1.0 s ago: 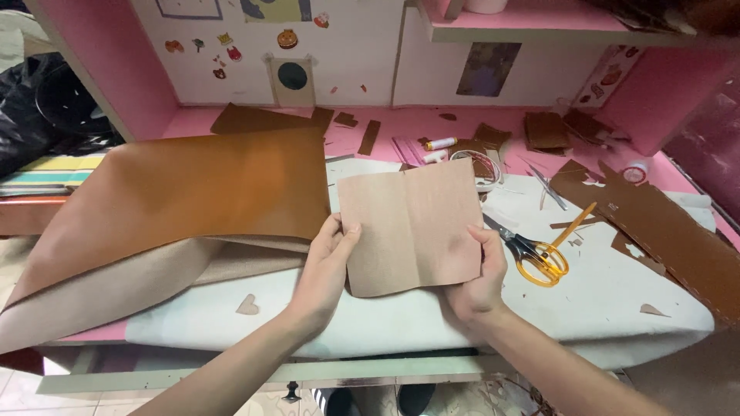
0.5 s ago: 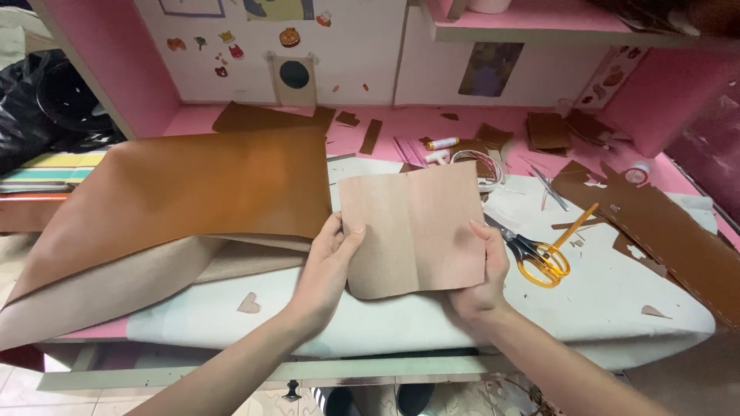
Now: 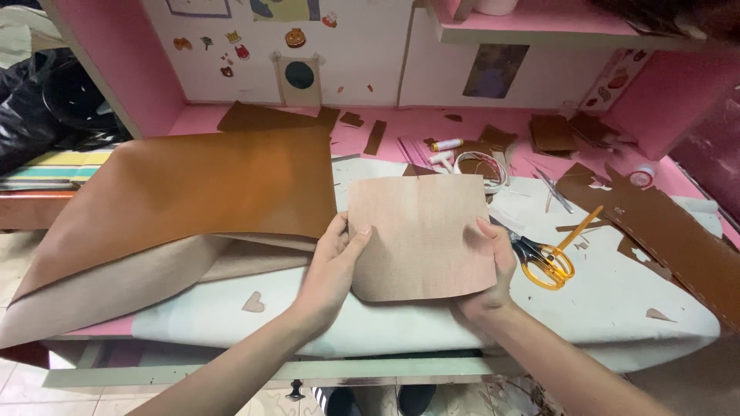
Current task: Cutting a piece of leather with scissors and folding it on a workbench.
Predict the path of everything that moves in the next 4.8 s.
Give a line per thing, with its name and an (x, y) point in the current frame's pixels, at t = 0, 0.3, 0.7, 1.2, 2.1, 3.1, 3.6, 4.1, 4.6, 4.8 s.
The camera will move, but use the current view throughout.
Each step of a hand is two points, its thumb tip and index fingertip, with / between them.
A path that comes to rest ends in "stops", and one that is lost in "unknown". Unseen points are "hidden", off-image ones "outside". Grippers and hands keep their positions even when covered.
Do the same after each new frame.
leather rectangle with beige back and centre crease: (421, 238) (420, 237) (414, 238) (386, 251) (406, 236) (431, 247) (408, 288) (416, 284) stops
small brown leather rectangle: (420, 171) (420, 171) (420, 171) (420, 171) (420, 171) (420, 171) (420, 171) (420, 171) (438, 179) (455, 170)
left hand: (373, 225)/(375, 208) (373, 226)/(375, 208) (369, 224)/(365, 204) (366, 229)/(369, 205) (359, 216)/(366, 205) (436, 383)/(430, 407) (400, 366)/(414, 321) (403, 355)/(417, 315) stops
right hand: (484, 217)/(458, 217) (483, 215)/(458, 214) (472, 228)/(435, 215) (390, 264)/(400, 205) (429, 230)/(423, 197) (439, 215)/(440, 204) (400, 273)/(386, 237) (403, 264)/(395, 238) (432, 187)/(425, 184) (435, 169)/(433, 172)

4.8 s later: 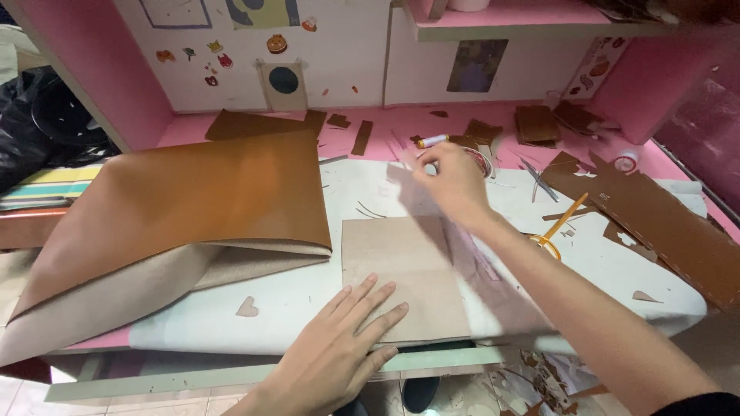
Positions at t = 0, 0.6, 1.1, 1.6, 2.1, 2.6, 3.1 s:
leather rectangle with beige back and centre crease: (405, 278) (404, 264) (399, 261) stops
small brown leather rectangle: (430, 169) (477, 208) (413, 286) (422, 289) (409, 293) (401, 293) (400, 296)
left hand: (396, 351)/(407, 307) (355, 310)/(367, 286) (365, 309)/(374, 281) (369, 316)/(376, 274) (365, 310)/(372, 279) (364, 320)/(373, 289) (364, 319)/(372, 286)
right hand: (420, 167)/(418, 170) (446, 203)/(443, 200) (438, 295)/(425, 264) (425, 326)/(412, 282) (430, 319)/(416, 281) (433, 323)/(417, 284) (440, 320)/(423, 287)

